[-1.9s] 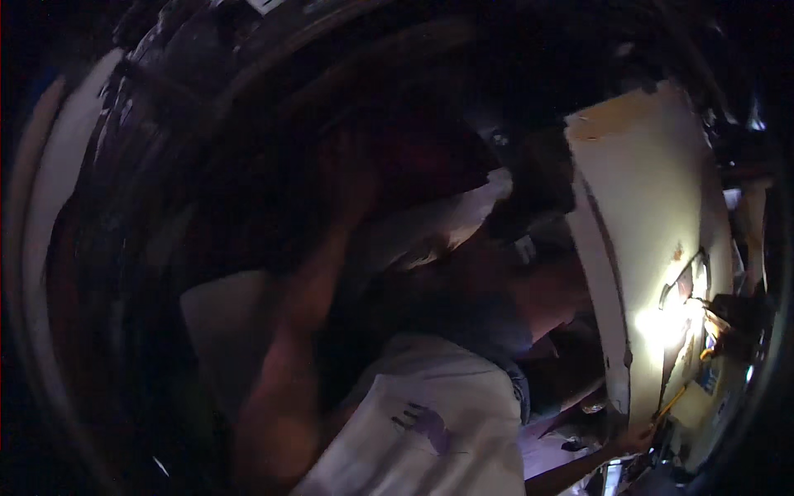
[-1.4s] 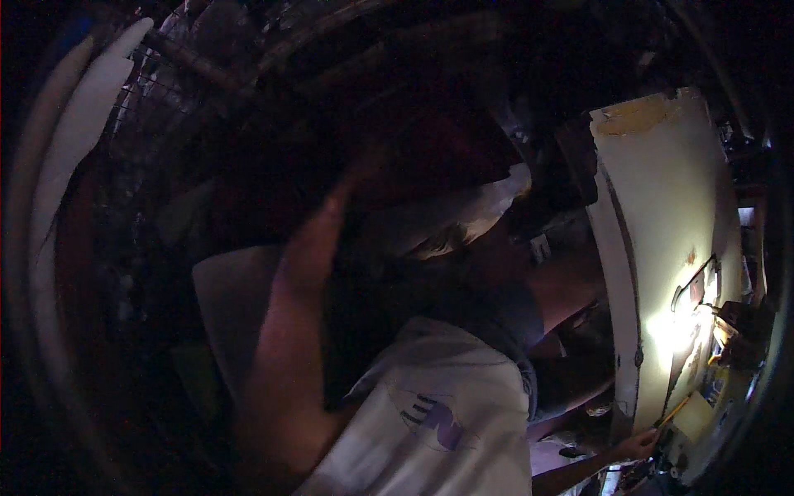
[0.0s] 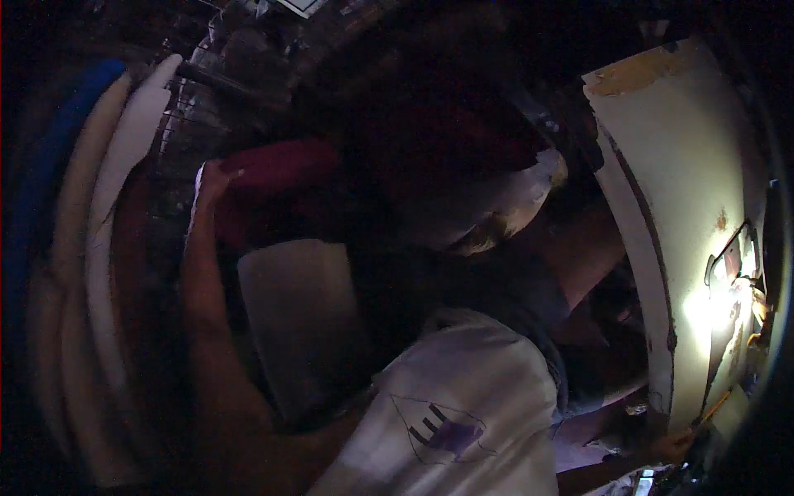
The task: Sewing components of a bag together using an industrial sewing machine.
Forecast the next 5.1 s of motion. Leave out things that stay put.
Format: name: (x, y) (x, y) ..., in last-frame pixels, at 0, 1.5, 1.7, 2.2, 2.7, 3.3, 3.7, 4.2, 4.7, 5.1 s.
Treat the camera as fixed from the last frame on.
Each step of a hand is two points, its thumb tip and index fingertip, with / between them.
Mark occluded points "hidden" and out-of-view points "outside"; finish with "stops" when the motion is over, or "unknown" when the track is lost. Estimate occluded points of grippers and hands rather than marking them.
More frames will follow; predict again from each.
maroon fabric bag with striped handles: (273, 188) (395, 121) (408, 126) (405, 135) (470, 220) (514, 339) (620, 426) (679, 297) (692, 312) (689, 312)
left hand: (244, 169)/(235, 162) (294, 84)/(313, 60) (296, 89)/(319, 63) (297, 101)/(318, 74) (284, 145)/(287, 101) (296, 183)/(307, 137) (630, 334)/(661, 281) (707, 207)/(714, 194) (710, 227)/(718, 215) (712, 227)/(719, 214)
right hand: (694, 428)/(698, 429) (689, 431)/(694, 430) (689, 429)/(693, 428) (687, 431)/(692, 430) (643, 394)/(665, 391) (560, 422)/(575, 406) outside (669, 353)/(690, 348) (676, 363)/(697, 359) (675, 363)/(695, 361)

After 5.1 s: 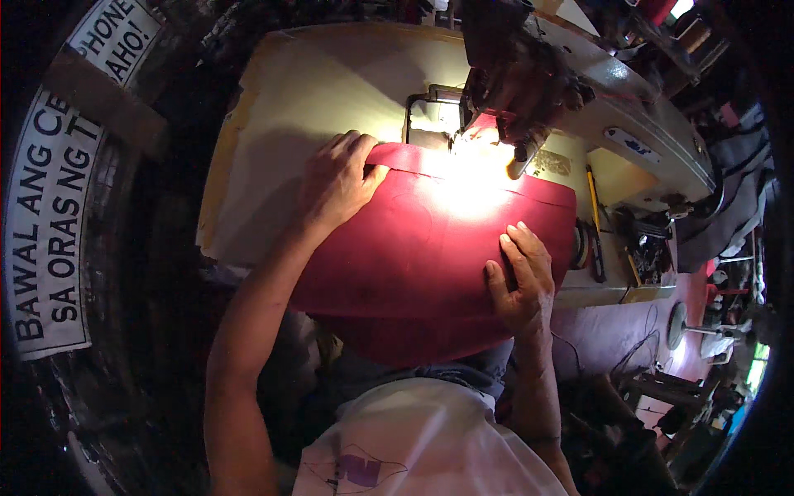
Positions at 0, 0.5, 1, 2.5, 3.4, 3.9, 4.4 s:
maroon fabric bag with striped handles: (428, 252) (423, 254) (424, 254) (434, 253) (418, 257) (436, 256) (425, 278)
dark thread snips: (597, 255) (597, 255) (597, 255) hidden (528, 231) (605, 247) hidden
left hand: (382, 164)/(373, 149) (383, 164)/(377, 143) (384, 164)/(378, 142) (417, 200)/(414, 191) (386, 147)/(391, 152) (422, 186)/(423, 152) (404, 235)/(397, 193)
right hand: (494, 265)/(506, 240) (494, 264)/(507, 242) (494, 263)/(508, 241) (592, 268)/(596, 250) (520, 242)/(527, 229) (601, 259)/(602, 241) (478, 227)/(481, 205)

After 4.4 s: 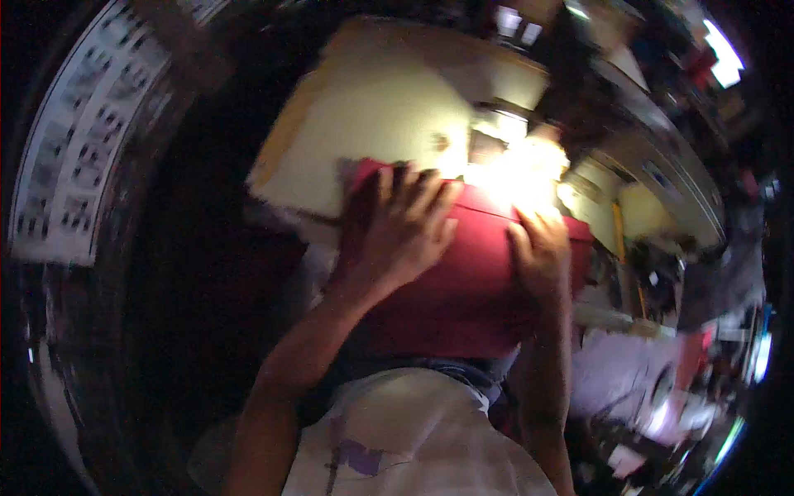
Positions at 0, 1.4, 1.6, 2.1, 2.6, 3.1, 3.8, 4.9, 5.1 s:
maroon fabric bag with striped handles: (462, 263) (499, 261) (501, 257) (513, 255) (508, 264) (319, 254) (187, 390) (214, 409) (229, 432)
left hand: (452, 220)/(455, 180) (442, 199)/(396, 153) (445, 200)/(403, 153) (514, 173)/(507, 165) (448, 248)/(442, 242) (205, 341)/(193, 330) (153, 403)/(147, 400) (182, 479)/(177, 476) (193, 478)/(188, 476)
right hand: (517, 228)/(522, 209) (527, 225)/(542, 188) (527, 224)/(538, 189) (542, 220)/(561, 189) (565, 214)/(586, 188) (451, 291)/(441, 245) (345, 272)/(340, 252) (380, 301)/(374, 285) (367, 300)/(358, 276)

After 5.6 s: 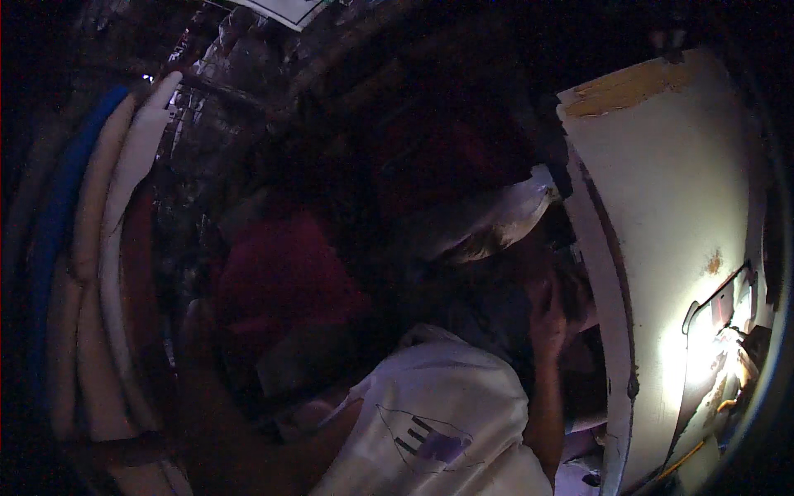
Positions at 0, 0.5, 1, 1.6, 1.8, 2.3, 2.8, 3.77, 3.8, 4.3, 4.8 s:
maroon fabric bag with striped handles: hidden (289, 178) (289, 178) (289, 178) (295, 182) (279, 159) (383, 226) (545, 458) (544, 450) (547, 450) (515, 463)
left hand: (243, 244)/(240, 237) (304, 229)/(301, 221) (320, 214)/(334, 194) (327, 214)/(336, 202) (326, 212)/(331, 203) (259, 134)/(251, 128) (289, 197)/(282, 107) (440, 404)/(522, 391) (464, 391)/(543, 370) (541, 461)/(582, 464) outside
right hand: (541, 288)/(551, 269) (546, 285)/(555, 270) (551, 290)/(561, 276) (547, 286)/(558, 269) (547, 285)/(557, 268) (550, 285)/(557, 270) (540, 318)/(635, 282) outside outside outside outside

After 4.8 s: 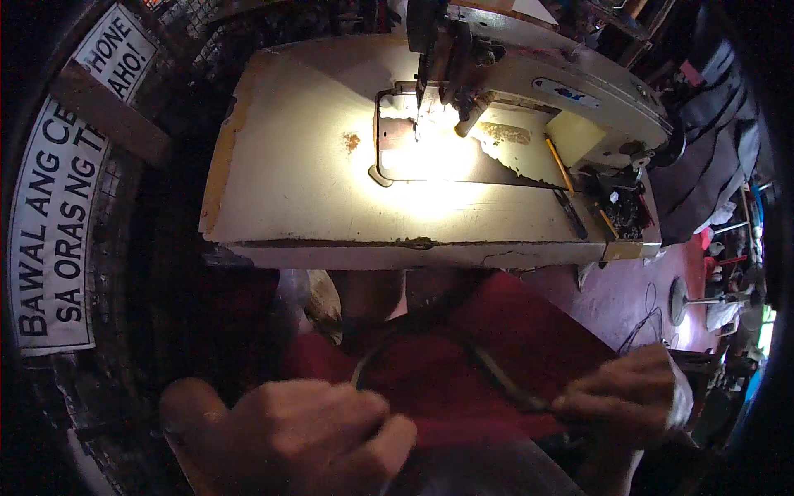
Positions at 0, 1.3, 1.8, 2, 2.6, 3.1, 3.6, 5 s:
maroon fabric bag with striped handles: (459, 372) (421, 229) (425, 232) (425, 229) (423, 235) (416, 214) (409, 204) (410, 210)
left hand: (370, 437)/(382, 411) (410, 180)/(411, 156) (403, 169)/(406, 161) (404, 159)/(406, 156) (409, 157)/(412, 152) (411, 155)/(412, 151) (407, 160)/(413, 157) (401, 160)/(424, 151)
right hand: (585, 372)/(581, 350) (469, 187)/(473, 159) (468, 182)/(474, 169) (471, 173)/(473, 166) (448, 174)/(448, 161) (450, 160)/(454, 153) (458, 166)/(443, 155) (464, 177)/(439, 156)

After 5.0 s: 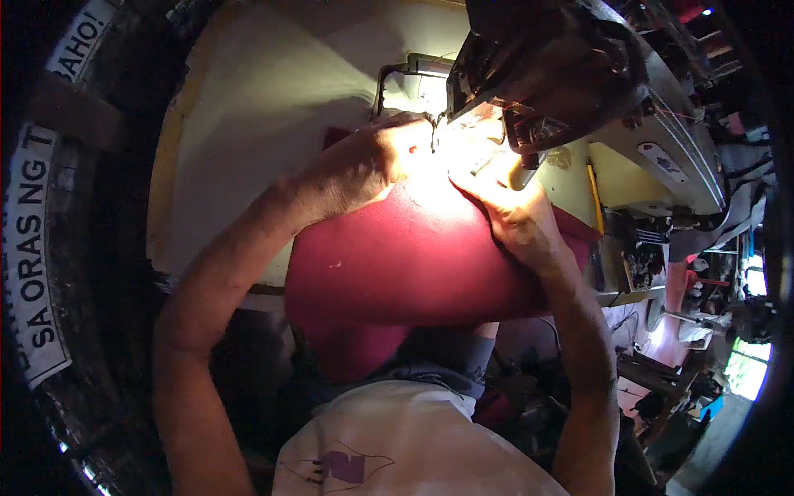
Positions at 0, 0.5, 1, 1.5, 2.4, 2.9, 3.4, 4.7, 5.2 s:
left hand: (406, 169)/(439, 162) (388, 162)/(401, 144) (402, 150)/(404, 145) (402, 151)/(392, 153) (395, 144)/(405, 136) (381, 149)/(397, 144) (372, 161)/(395, 154) (394, 179)/(407, 157) (404, 175)/(422, 172)
right hand: (486, 203)/(459, 173) (461, 189)/(450, 163) (452, 177)/(455, 159) (460, 182)/(454, 164) (444, 174)/(441, 159) (446, 181)/(440, 160) (463, 192)/(421, 164) (482, 188)/(477, 170) (479, 189)/(473, 171)

